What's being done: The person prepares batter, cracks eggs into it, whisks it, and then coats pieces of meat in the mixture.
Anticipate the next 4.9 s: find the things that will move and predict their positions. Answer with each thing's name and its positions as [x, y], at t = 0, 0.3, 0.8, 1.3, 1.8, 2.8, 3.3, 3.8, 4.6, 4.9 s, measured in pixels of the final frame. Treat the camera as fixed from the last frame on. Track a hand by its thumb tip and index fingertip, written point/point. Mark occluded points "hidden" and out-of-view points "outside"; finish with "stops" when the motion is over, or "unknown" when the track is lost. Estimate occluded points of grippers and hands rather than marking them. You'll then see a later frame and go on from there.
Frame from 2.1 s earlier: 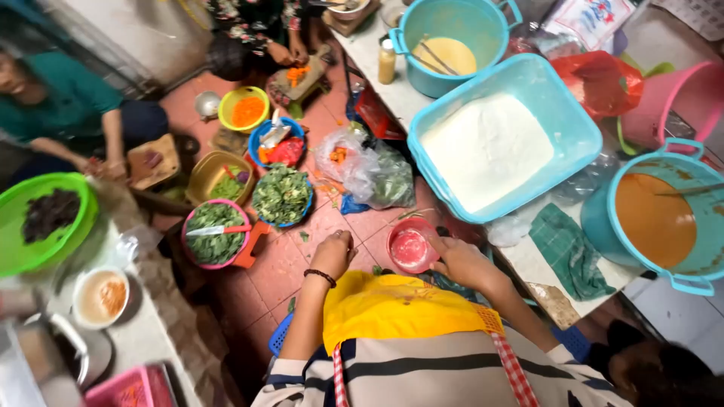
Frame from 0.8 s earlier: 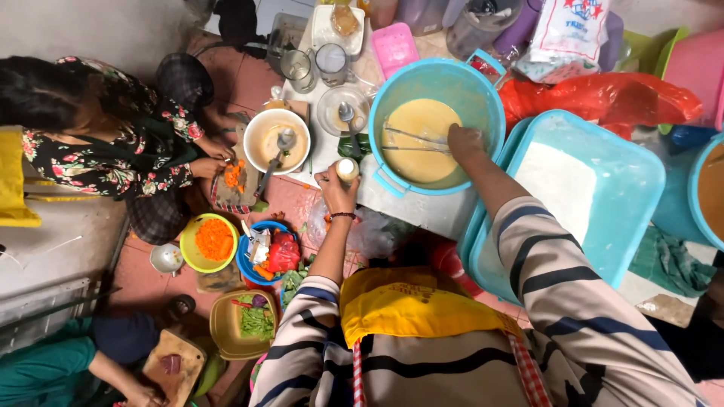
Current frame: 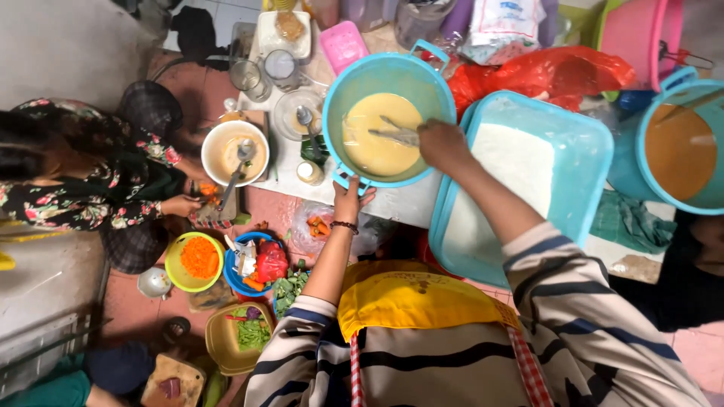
metal tongs: [396, 133] [427, 173] [466, 161] [459, 192] [587, 200] [692, 238] stops
light blue rectangular flour basin: [526, 187] [526, 187] [526, 187] [526, 187] [526, 187] [528, 197] [564, 216] [591, 231] [540, 227] [531, 220]
left hand: [356, 175]/[346, 175] [351, 171]/[346, 170] [354, 177]/[349, 173] [363, 183]/[359, 178] [359, 188]/[356, 186] [449, 222]/[433, 214] [455, 223]/[447, 222] [460, 245]/[460, 239] [444, 247]/[435, 241] [454, 226]/[439, 211]
right hand: [427, 141]/[426, 138] [445, 191]/[452, 182] [460, 194]/[469, 180] [449, 208]/[458, 197] [569, 242]/[570, 228] [561, 237]/[569, 242] [618, 236]/[622, 240] [662, 252]/[658, 234] [583, 263]/[586, 262] [566, 240]/[578, 243]

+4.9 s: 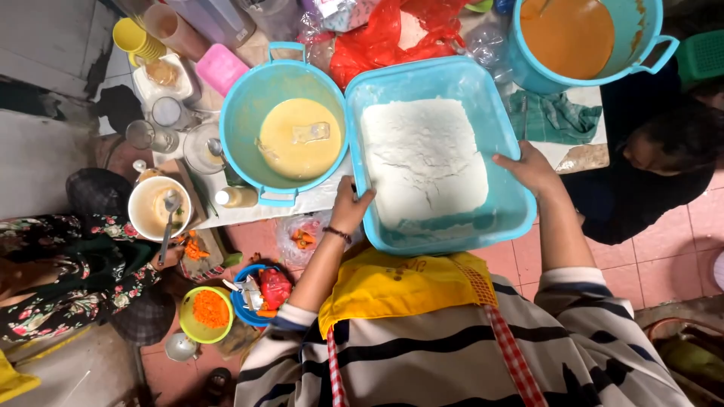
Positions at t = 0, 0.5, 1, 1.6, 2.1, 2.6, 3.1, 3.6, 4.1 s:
light blue rectangular flour basin: [437, 156] [448, 143] [432, 94] [392, 96] [412, 107] [355, 117] [401, 135] [415, 159] [438, 160]
left hand: [375, 190]/[361, 182] [374, 201]/[370, 188] [373, 188]/[378, 187] [353, 193]/[350, 190] [352, 203]/[344, 183] [280, 186]/[262, 173] [337, 215]/[326, 209] [340, 218]/[332, 209] [359, 213]/[353, 206]
right hand: [492, 160]/[508, 157] [528, 141]/[529, 125] outside [415, 12]/outside [462, 31]/outside [467, 65]/[471, 47] [468, 119]/[483, 126] [494, 150]/[507, 158] [529, 140]/[523, 126]

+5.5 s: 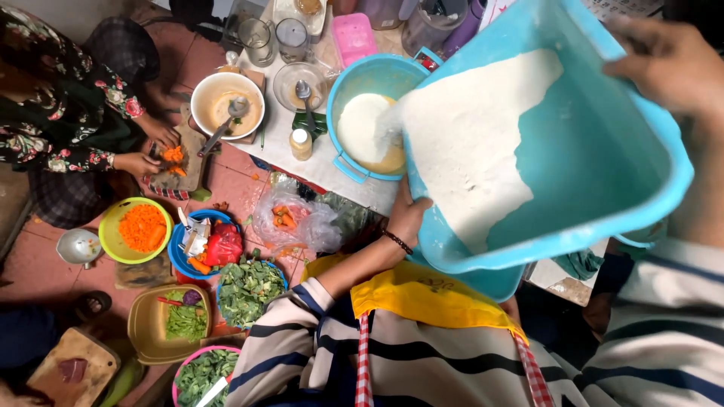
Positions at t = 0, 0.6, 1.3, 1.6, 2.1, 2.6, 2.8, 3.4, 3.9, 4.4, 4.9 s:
light blue two-handled batter bucket: [373, 116] [373, 116] [373, 116] [373, 116] [384, 120] [413, 54] [436, 62] [562, 322] outside outside outside
metal tongs: hidden hidden [645, 242] [645, 242] [613, 249] [708, 290] outside outside outside outside outside
light blue rectangular flour basin: [537, 136] [564, 195] [544, 211] [547, 218] stops
small batter-coated chunk: [400, 139] [400, 139] [400, 139] [400, 139] [400, 139] hidden hidden hidden hidden outside outside
left hand: [425, 206]/[413, 169] [440, 226]/[441, 196] [420, 209]/[419, 185] [366, 199]/[362, 199] [334, 160]/[320, 156] [338, 131]/[315, 88] [338, 160]/[315, 105] [421, 303]/[448, 251] [449, 388]/[488, 359] outside outside
right hand: [614, 72]/[616, 24] [569, 230]/[583, 222] [537, 227]/[537, 225] [548, 253]/[548, 254] [517, 265]/[529, 266] [533, 275]/[535, 281] [537, 284]/[544, 285] [527, 388]/[543, 373] outside outside outside

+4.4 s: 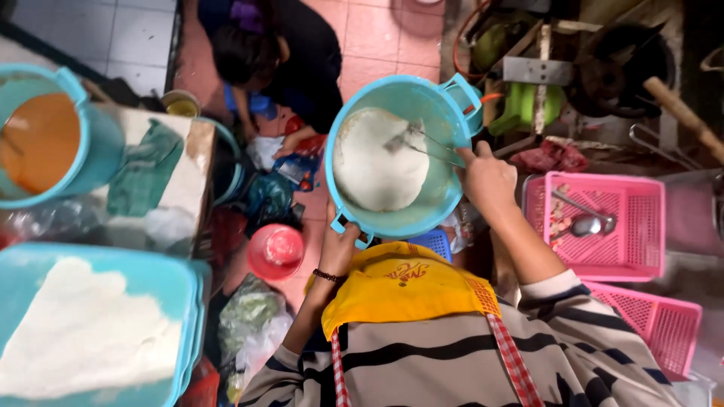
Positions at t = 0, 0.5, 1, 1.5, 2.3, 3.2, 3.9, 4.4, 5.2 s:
light blue two-handled batter bucket: [398, 157] [437, 82] outside outside outside outside outside outside outside
metal tongs: [436, 148] [481, 40] outside outside outside outside outside outside outside
small batter-coated chunk: [403, 138] [428, 110] [433, 36] outside outside outside outside outside hidden
left hand: [354, 227]/[341, 191] [380, 153]/[368, 114] [371, 30]/outside outside outside outside outside outside outside
right hand: [463, 173]/[461, 157] [486, 99]/[482, 97] [490, 15]/[486, 15] outside outside outside outside outside outside

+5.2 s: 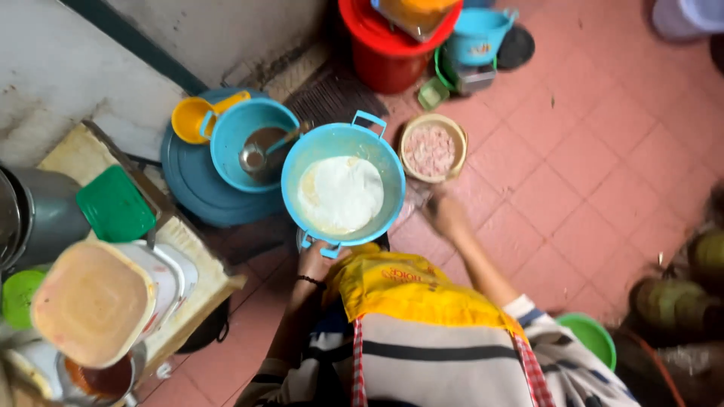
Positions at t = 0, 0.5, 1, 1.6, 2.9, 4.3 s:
light blue two-handled batter bucket: [343, 184] [335, 98] [309, 60] [291, 27] outside [290, 145]
metal tongs: [416, 201] [334, 154] [317, 112] [303, 64] [312, 24] [337, 175]
left hand: [328, 238]/[323, 232] [320, 147]/[324, 157] [309, 111]/[309, 113] [299, 56]/[305, 68] [306, 26]/[310, 29] [348, 189]/[330, 189]
right hand: [422, 208]/[425, 190] [334, 161]/[344, 157] [350, 5]/[353, 7] outside outside [329, 14]/[333, 2]

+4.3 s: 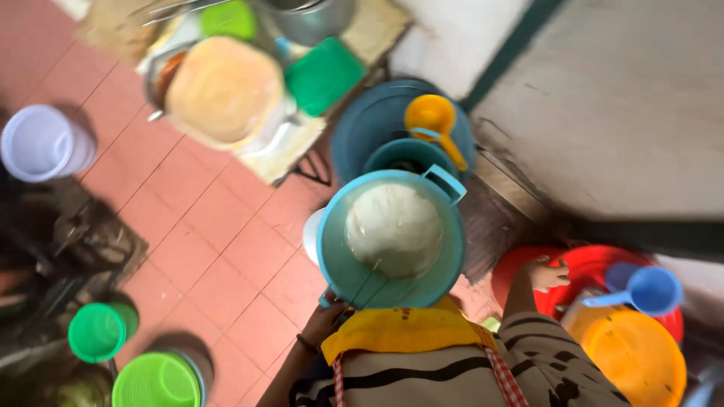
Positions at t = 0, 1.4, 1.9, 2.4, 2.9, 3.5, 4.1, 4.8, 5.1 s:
light blue two-handled batter bucket: [390, 240] [76, 200] [42, 143] [76, 153] [35, 120] [72, 128] [95, 131] [102, 131] [101, 131]
metal tongs: [360, 294] [97, 248] [59, 201] [68, 211] outside [33, 196] [60, 196] stops
white tub with peach lid: [226, 93] [214, 104] outside outside stops
translucent white square lid: hidden hidden [84, 81] [84, 81] [178, 97] [258, 56] [280, 96] stops
metal spoon: hidden hidden hidden [92, 63] [92, 63] [92, 63] [185, 94] [162, 103] [162, 113]
left hand: [343, 310]/[346, 286] [96, 265]/[94, 257] [58, 218]/[66, 211] [53, 221]/[59, 208] outside [34, 205]/[37, 194] [55, 206]/[54, 191] [59, 210]/[57, 197] [61, 213]/[61, 197]
right hand: [549, 258]/[562, 264] [242, 119]/[251, 117] outside [119, 42]/[122, 34] [201, 140]/[203, 135] [264, 88]/[257, 80] [278, 143]/[291, 141] [245, 160]/[251, 161] [249, 164]/[256, 169]

